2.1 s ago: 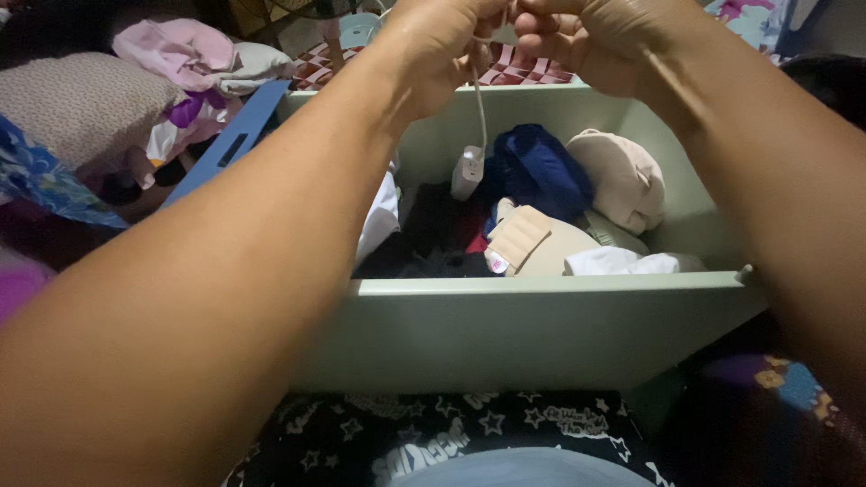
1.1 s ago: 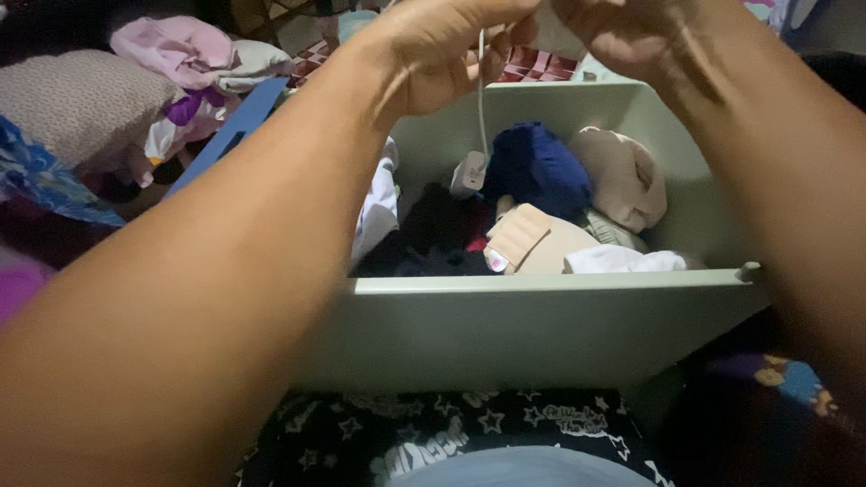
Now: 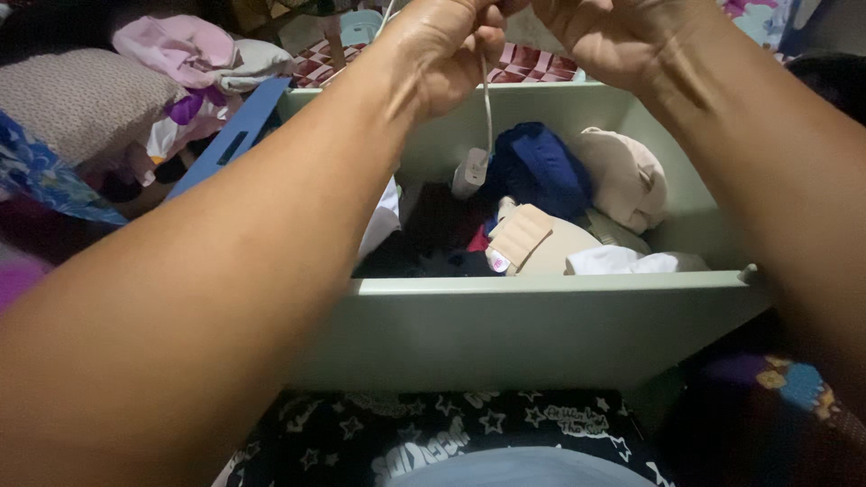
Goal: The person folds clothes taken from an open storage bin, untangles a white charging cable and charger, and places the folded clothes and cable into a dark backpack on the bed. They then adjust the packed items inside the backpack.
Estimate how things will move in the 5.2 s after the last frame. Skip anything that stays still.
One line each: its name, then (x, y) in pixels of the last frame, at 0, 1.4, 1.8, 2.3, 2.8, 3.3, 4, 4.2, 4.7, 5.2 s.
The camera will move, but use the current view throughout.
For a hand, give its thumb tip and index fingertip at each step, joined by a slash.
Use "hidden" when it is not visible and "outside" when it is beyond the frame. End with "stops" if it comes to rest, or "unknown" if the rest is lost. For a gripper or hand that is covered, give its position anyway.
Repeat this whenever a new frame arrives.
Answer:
white charger with cable: (471, 170) (471, 168) (472, 166) (462, 160) (462, 164) (474, 177) (474, 165) (504, 164) (464, 149) (533, 137)
left hand: outside outside outside outside/(492, 16) outside/(485, 24) outside/(510, 25) outside/(529, 34) outside/(506, 7) outside/(511, 19) outside

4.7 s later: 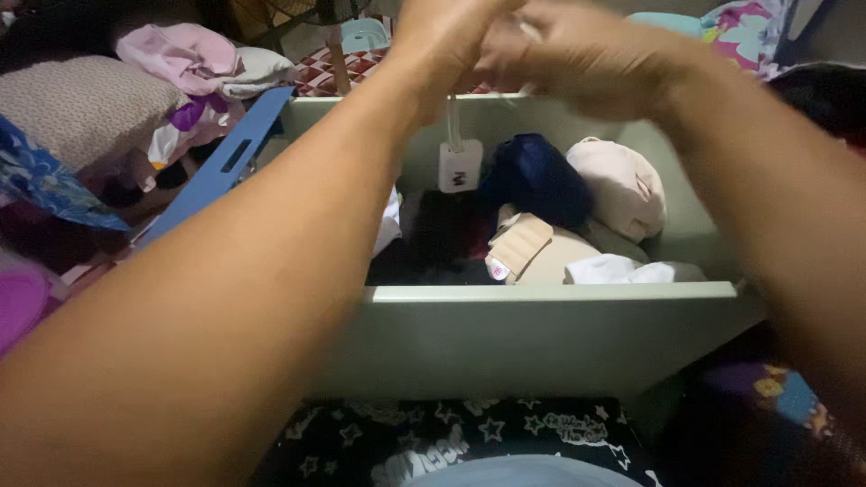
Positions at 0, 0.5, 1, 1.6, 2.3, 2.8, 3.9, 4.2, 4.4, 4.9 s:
white charger with cable: (460, 162) (527, 151) outside (829, 120) outside outside stops
black and brown garment: (441, 227) (441, 227) hidden hidden hidden hidden (472, 167) outside (517, 50) (540, 90)
small dark navy garment: hidden hidden hidden hidden hidden hidden hidden hidden (569, 23) (577, 2)
left hand: outside/(506, 34) outside (706, 111)/(750, 52) (727, 213)/(791, 179) (744, 216)/(804, 158) (685, 144)/(709, 114) (451, 37)/(457, 53) outside/(482, 22) outside (499, 51)/(508, 81)
right hand: (511, 72)/(491, 60) (504, 72)/(503, 81) outside (747, 175)/(786, 161) (742, 199)/(786, 157) (802, 135)/(845, 127) (508, 114)/(484, 104) outside/(566, 17) (599, 4)/(587, 31) outside/(626, 16)

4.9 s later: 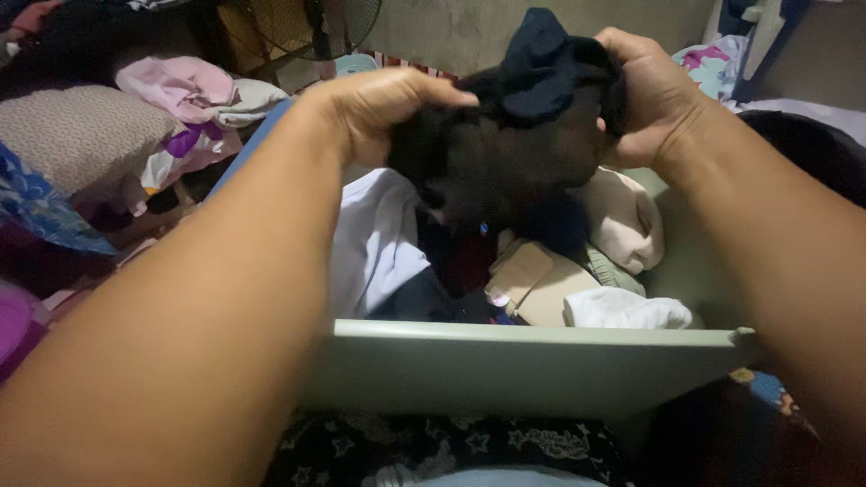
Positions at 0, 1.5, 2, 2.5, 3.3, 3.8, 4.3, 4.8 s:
black and brown garment: (494, 152) (423, 78) (463, 111) (475, 115) (488, 75) (560, 112) (568, 109) (576, 123)
small dark navy garment: (537, 65) (550, 228) stops
left hand: (470, 103)/(482, 126) (389, 33)/(405, 48) (479, 45)/(486, 74) (487, 96)/(473, 45) (407, 60)/(407, 49) (540, 89)/(513, 29) (526, 138)/(554, 104) (519, 134)/(551, 121)
right hand: (584, 46)/(585, 73) (513, 78)/(507, 88) (474, 119)/(480, 67) (479, 118)/(480, 81) (573, 26)/(549, 37) (623, 56)/(609, 51) (664, 47)/(653, 42) (661, 43)/(660, 25)

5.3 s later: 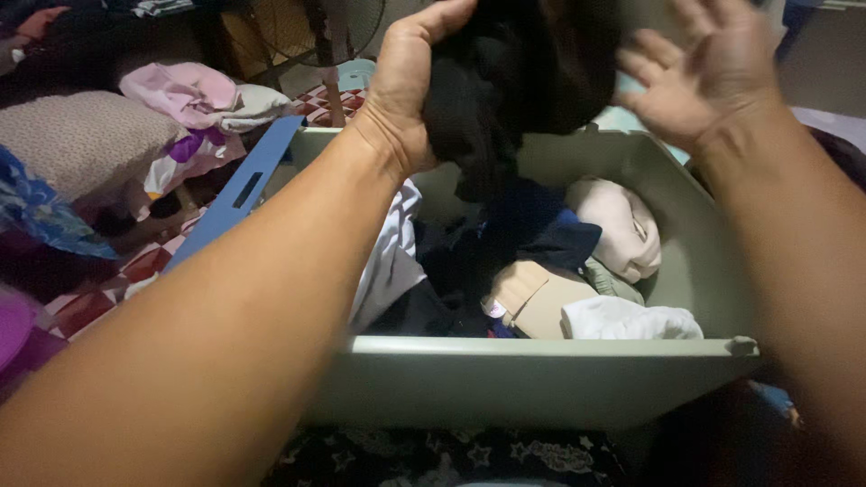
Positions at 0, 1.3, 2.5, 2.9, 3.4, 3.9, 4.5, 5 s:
black and brown garment: (514, 81) (555, 158) (558, 152) (572, 207) (539, 191) (543, 205) (541, 201) (523, 128)
left hand: outside/(517, 15) (538, 146)/(508, 156) (533, 145)/(517, 146) (541, 229)/(493, 190) (472, 152)/(467, 165) (545, 153)/(534, 121) (533, 168)/(522, 138) (488, 96)/(485, 115)
right hand: outside (660, 12)/(626, 15) (613, 48)/(602, 44) (579, 51)/(562, 57) (568, 75)/(551, 96) (538, 174)/(525, 172) (542, 145)/(525, 139) (554, 140)/(537, 122)

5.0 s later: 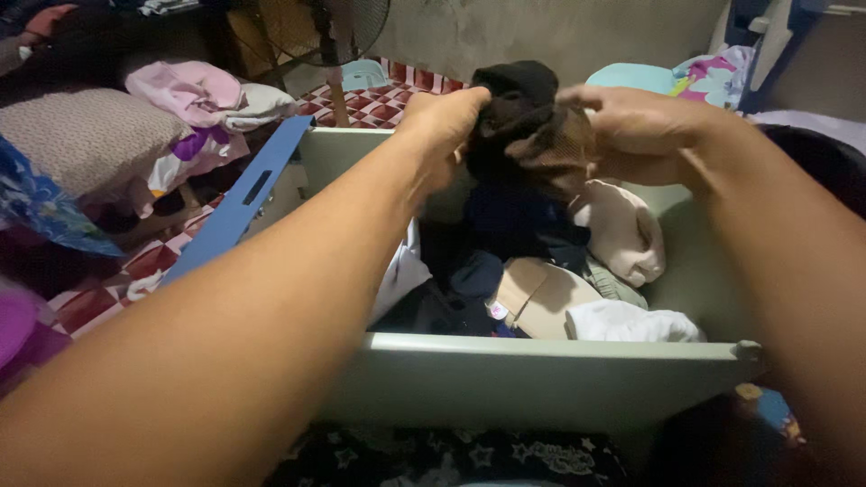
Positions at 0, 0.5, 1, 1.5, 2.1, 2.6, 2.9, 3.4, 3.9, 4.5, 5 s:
black and brown garment: (525, 129) (558, 109) (543, 94) (518, 93) (533, 127) (528, 128) (497, 106) (506, 91) (541, 84) (554, 92) (529, 101)
left hand: (490, 96)/(487, 115) (551, 130)/(561, 73) (507, 67)/(520, 80) (438, 36)/(458, 51) (499, 64)/(509, 98) (528, 84)/(542, 108) (491, 69)/(499, 80) (478, 59)/(473, 38) (517, 68)/(523, 45) (538, 65)/(537, 94) (499, 48)/(506, 49)
right hand: (556, 140)/(539, 122) (548, 89)/(545, 97) (554, 63)/(534, 71) (554, 43)/(505, 80) (520, 93)/(528, 119) (544, 45)/(514, 110) (498, 92)/(493, 80) (523, 99)/(522, 80) (545, 56)/(500, 68) (565, 58)/(555, 56) (513, 77)/(485, 97)

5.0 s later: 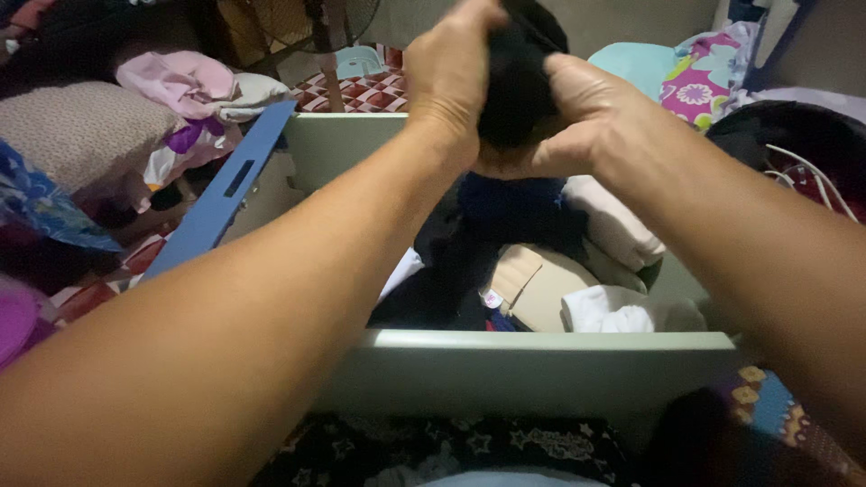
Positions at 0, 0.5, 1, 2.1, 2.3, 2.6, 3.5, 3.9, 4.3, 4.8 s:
black and brown garment: (520, 74) (538, 65) (493, 70) (533, 67) (548, 110) (495, 208) (488, 234) stops
pale lavender-white garment: (402, 272) (402, 272) (402, 272) (402, 272) (402, 272) (375, 245) (476, 98) (477, 127) stops
left hand: (488, 20)/(497, 22) (501, 19)/(508, 43) (436, 25)/(463, 30) (462, 29)/(474, 53) (418, 126)/(399, 137) (407, 178)/(381, 178) outside outside/(497, 19) (476, 14)/(499, 54) (471, 38)/(475, 75)
right hand: (505, 52)/(476, 74) (572, 22)/(535, 26) (516, 40)/(507, 31) outside/(560, 17) (555, 49)/(536, 59) (480, 138)/(488, 152) outside/(483, 46) (530, 20)/(483, 57) (551, 22)/(551, 15) (569, 53)/(560, 41)

